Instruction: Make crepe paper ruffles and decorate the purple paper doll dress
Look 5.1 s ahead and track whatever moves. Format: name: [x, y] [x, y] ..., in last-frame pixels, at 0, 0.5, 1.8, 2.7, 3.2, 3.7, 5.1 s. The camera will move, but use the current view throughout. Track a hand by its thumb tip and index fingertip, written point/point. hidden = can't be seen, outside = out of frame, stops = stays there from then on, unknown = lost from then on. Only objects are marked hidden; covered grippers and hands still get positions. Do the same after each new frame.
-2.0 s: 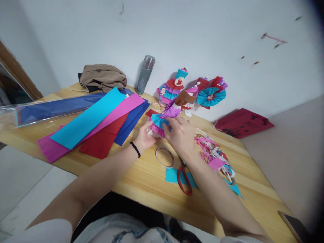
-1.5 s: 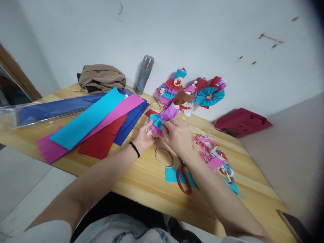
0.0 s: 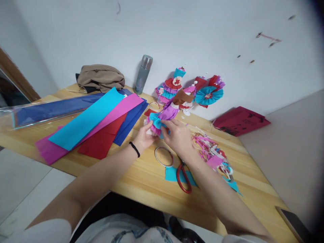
small turquoise crepe paper ruffle: [159, 128] [166, 132] [169, 129] [162, 133] [163, 133] [165, 134] [161, 126]
left hand: [154, 120]/[155, 119] [153, 120]/[156, 117] [156, 125]/[151, 122] [155, 125]/[154, 118] [156, 124]/[155, 117] [155, 125]/[153, 120] [159, 127]/[158, 117]
right hand: [163, 126]/[159, 123] [173, 120]/[169, 120] [169, 98]/[173, 100] [165, 127]/[161, 128] [165, 127]/[162, 129] [167, 127]/[163, 127] [165, 122]/[163, 123]

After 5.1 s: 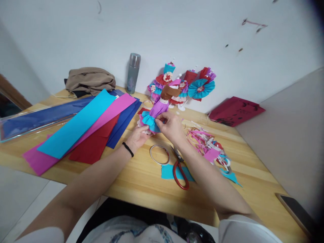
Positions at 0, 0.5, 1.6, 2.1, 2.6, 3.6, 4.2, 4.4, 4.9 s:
small turquoise crepe paper ruffle: [153, 125] [153, 125] [152, 126] [152, 126] [153, 125] [154, 126] [164, 126] [164, 126] [161, 128]
left hand: [151, 126]/[149, 116] [151, 125]/[149, 117] [151, 127]/[148, 121] [151, 127]/[147, 122] [152, 127]/[146, 124] [153, 126]/[150, 120] [150, 126]/[148, 118] [151, 125]/[147, 119] [150, 125]/[145, 122]
right hand: [157, 120]/[155, 121] [158, 119]/[156, 121] [157, 122]/[155, 123] [159, 121]/[156, 123] [158, 119]/[154, 121] [158, 122]/[152, 122] [172, 119]/[168, 116] [171, 118]/[170, 116] [162, 124]/[164, 126]

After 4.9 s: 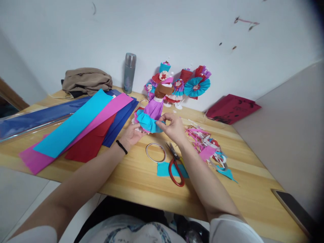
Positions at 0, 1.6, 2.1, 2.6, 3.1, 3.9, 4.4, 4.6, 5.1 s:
purple paper doll dress on mini mannequin: [155, 109] [155, 110] [155, 108] [161, 104] [153, 100] [150, 103] [154, 107] stops
small turquoise crepe paper ruffle: [156, 126] [156, 149] stops
right hand: [157, 122]/[159, 124] [170, 76]/[171, 80] [167, 73]/[170, 79] [177, 56]/[182, 69] [174, 47]/[177, 62] [174, 57]/[176, 71] [170, 67]/[175, 75] [170, 70]/[174, 78] [167, 71]/[169, 77]

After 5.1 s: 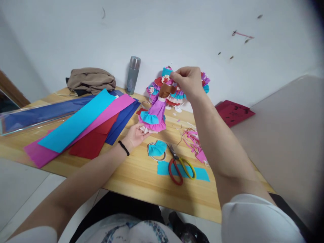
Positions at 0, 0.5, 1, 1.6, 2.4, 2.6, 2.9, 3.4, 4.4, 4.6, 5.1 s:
purple paper doll dress on mini mannequin: [158, 109] [161, 107] [159, 109] [155, 110] [154, 110] [154, 111] [153, 111] [153, 110] [151, 110] stops
left hand: [146, 124]/[145, 123] [143, 124]/[142, 123] [175, 79]/[173, 75] [167, 79]/[171, 78] [172, 80]/[176, 83] [171, 79]/[175, 81] [167, 76]/[173, 78] [171, 79]/[176, 80] unknown
right hand: [171, 75]/[173, 80] [170, 75]/[174, 79] [167, 75]/[172, 81] [175, 94]/[175, 97] [158, 124]/[160, 126] [156, 125]/[159, 128] [157, 128]/[160, 131] [159, 121]/[161, 125] [163, 118]/[162, 120] [163, 118]/[161, 119] [164, 73]/[165, 77]

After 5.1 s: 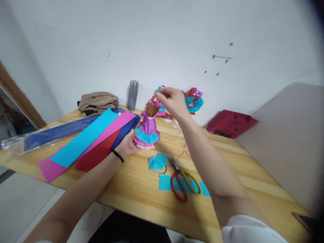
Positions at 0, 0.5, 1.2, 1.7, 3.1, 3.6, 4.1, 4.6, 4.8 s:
purple paper doll dress on mini mannequin: [149, 126] [153, 126] [154, 125] stops
right hand: [155, 94]/[157, 97] [163, 95]/[163, 99] [162, 92]/[162, 98] [164, 93]/[166, 98] [157, 139]/[159, 140] [158, 138]/[160, 141] [157, 139]/[158, 142] [155, 142]/[156, 144] [153, 143]/[153, 143]

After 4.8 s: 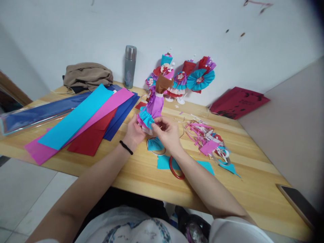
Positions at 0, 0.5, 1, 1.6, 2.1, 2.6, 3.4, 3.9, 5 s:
left hand: [137, 113]/[142, 114] [141, 121]/[141, 120] [144, 120]/[143, 119] [148, 120]/[149, 114] [150, 119]/[149, 112] [147, 120]/[147, 113] [148, 119]/[149, 111] [149, 119]/[148, 113] [130, 113]/[141, 113]
right hand: [152, 124]/[152, 124] [151, 121]/[153, 123] [155, 118]/[157, 117] [158, 116]/[150, 112] [151, 106]/[149, 107] [161, 119]/[158, 121] [156, 118]/[161, 123] [156, 118]/[159, 122] [162, 111]/[163, 118]

